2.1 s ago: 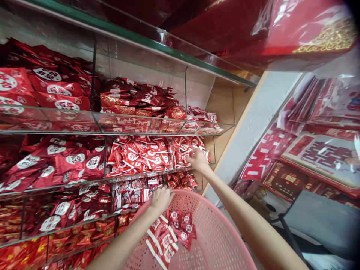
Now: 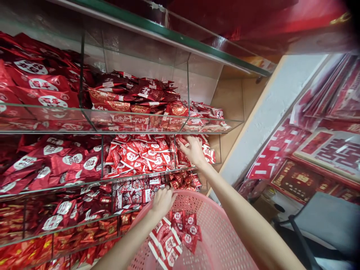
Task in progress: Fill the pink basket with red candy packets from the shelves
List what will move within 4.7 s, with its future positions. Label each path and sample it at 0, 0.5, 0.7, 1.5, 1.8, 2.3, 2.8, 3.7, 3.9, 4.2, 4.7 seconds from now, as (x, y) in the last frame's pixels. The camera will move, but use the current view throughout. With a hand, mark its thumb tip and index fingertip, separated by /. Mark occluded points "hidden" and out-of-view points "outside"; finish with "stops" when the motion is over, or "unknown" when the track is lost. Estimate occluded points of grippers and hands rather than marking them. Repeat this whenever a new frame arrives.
pink perforated plastic basket: (190, 240) (192, 249) (187, 257) outside outside outside outside outside stops
red candy packet with cream edges: (184, 146) (193, 154) (190, 192) (184, 213) (186, 214) (186, 213) (186, 214) (188, 208) stops
left hand: (176, 193)/(174, 192) (179, 193)/(176, 190) (174, 195)/(177, 184) (178, 209)/(179, 208) (179, 208)/(179, 210) (179, 208)/(180, 209) (179, 208)/(180, 209) (185, 210)/(183, 205) (185, 212)/(182, 206) (182, 212)/(179, 207) (183, 213)/(179, 207)
right hand: (181, 143)/(182, 142) (196, 164)/(195, 154) (197, 201)/(194, 189) (190, 219)/(185, 208) (191, 218)/(187, 211) (189, 217)/(188, 212) (190, 212)/(188, 212) (191, 213)/(189, 206) (187, 213)/(188, 205) (186, 215)/(187, 205) (188, 215)/(188, 202)

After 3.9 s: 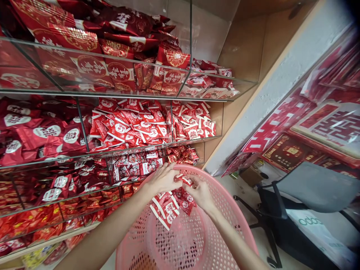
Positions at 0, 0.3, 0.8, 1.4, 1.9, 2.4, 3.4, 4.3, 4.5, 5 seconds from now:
red candy packet with cream edges: (184, 180) (181, 180) (184, 180) (185, 179) (185, 181) (186, 184) (183, 186) (188, 184) (188, 185) (189, 190)
left hand: (181, 182)/(178, 177) (178, 182)/(176, 178) (179, 183)/(176, 178) (180, 181)/(177, 178) (180, 181)/(177, 178) (178, 179)/(184, 173) (179, 177)/(177, 184) (181, 180)/(183, 182) stops
right hand: (184, 183)/(184, 176) (182, 185)/(183, 176) (184, 185)/(184, 173) (185, 185)/(185, 173) (185, 186)/(184, 173) (190, 184)/(186, 177) (189, 184)/(184, 186) (190, 186)/(189, 180) (191, 186)/(189, 180) (188, 188)/(188, 180)

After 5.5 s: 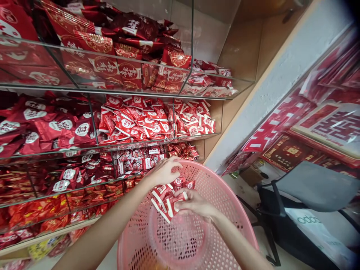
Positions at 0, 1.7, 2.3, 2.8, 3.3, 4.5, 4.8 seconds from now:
pink perforated plastic basket: (184, 224) (191, 228) (194, 223) (199, 215) (186, 205) (187, 210) (189, 213)
red candy packet with cream edges: (177, 202) (155, 233) (157, 205) stops
red candy packet with cream edges: hidden hidden hidden hidden hidden (191, 162) (163, 198)
left hand: (177, 172)/(183, 169) (180, 177)/(182, 178) (180, 175)/(180, 176) (184, 168)/(186, 163) (184, 164)/(177, 163) stops
right hand: (178, 205)/(176, 197) (160, 234)/(165, 238) (223, 191)/(225, 177) (246, 214)/(239, 206) (237, 212)/(236, 206) (196, 151)/(193, 153) (163, 187)/(166, 191)

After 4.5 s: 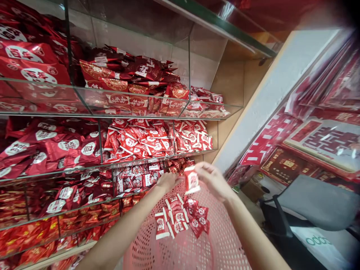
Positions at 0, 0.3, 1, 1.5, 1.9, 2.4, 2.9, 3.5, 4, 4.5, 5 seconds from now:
pink perforated plastic basket: (188, 232) (191, 236) (190, 229) (192, 220) (192, 217) (193, 220) (191, 226) (190, 227) (189, 220) (192, 216) (192, 218)
red candy packet with cream edges: (192, 180) (163, 218) (163, 213) stops
red candy packet with cream edges: hidden hidden hidden (204, 138) (206, 140) (206, 140) (187, 192) (177, 211) stops
red candy packet with cream edges: hidden hidden hidden hidden hidden hidden hidden hidden hidden (191, 135) (201, 134)
right hand: (197, 169)/(194, 171) (164, 206)/(166, 210) (162, 227)/(161, 211) (203, 143)/(202, 134) (204, 142)/(203, 132) (203, 143)/(202, 134) (188, 198)/(182, 187) (180, 219)/(172, 211) (178, 216)/(174, 202) (187, 139)/(188, 138) (201, 136)/(198, 139)

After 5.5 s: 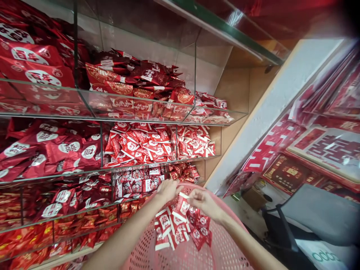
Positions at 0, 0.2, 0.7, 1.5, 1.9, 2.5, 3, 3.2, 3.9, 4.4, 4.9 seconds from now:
pink perforated plastic basket: (190, 237) (190, 235) (191, 231) (191, 217) (194, 221) (193, 231) (194, 236) (193, 236) (193, 236) (191, 240) (195, 245)
red candy packet with cream edges: hidden hidden hidden hidden (197, 137) (193, 141) (206, 138) (196, 180) (164, 213) (180, 206) (161, 261)
right hand: (188, 200)/(191, 202) (181, 205)/(184, 205) (181, 200)/(186, 200) (181, 146)/(184, 145) (195, 142)/(197, 136) (190, 144)/(195, 140) (199, 142)/(205, 141) (191, 188)/(193, 186) (162, 215)/(165, 206) (177, 209)/(182, 204) outside/(156, 255)

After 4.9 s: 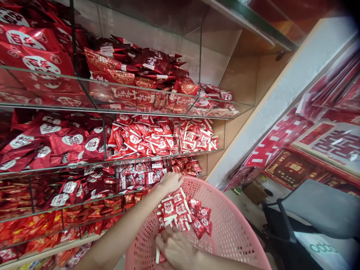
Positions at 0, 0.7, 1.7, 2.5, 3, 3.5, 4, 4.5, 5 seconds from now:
pink perforated plastic basket: (196, 234) (196, 235) (194, 225) (193, 225) (195, 229) (194, 233) (195, 233) (195, 230) (194, 225)
red candy packet with cream edges: (163, 248) (162, 245) (167, 238) (167, 238) (167, 238) hidden hidden hidden hidden
red candy packet with cream edges: hidden hidden hidden (204, 139) (211, 138) (167, 233) (160, 233) (157, 229) (160, 229)
right hand: (158, 263)/(158, 242) (166, 258)/(162, 239) (184, 171)/(179, 167) (200, 148)/(200, 140) (206, 145)/(205, 138) (169, 242)/(169, 231) (158, 239)/(158, 226) (158, 227)/(156, 225) (186, 162)/(183, 161)

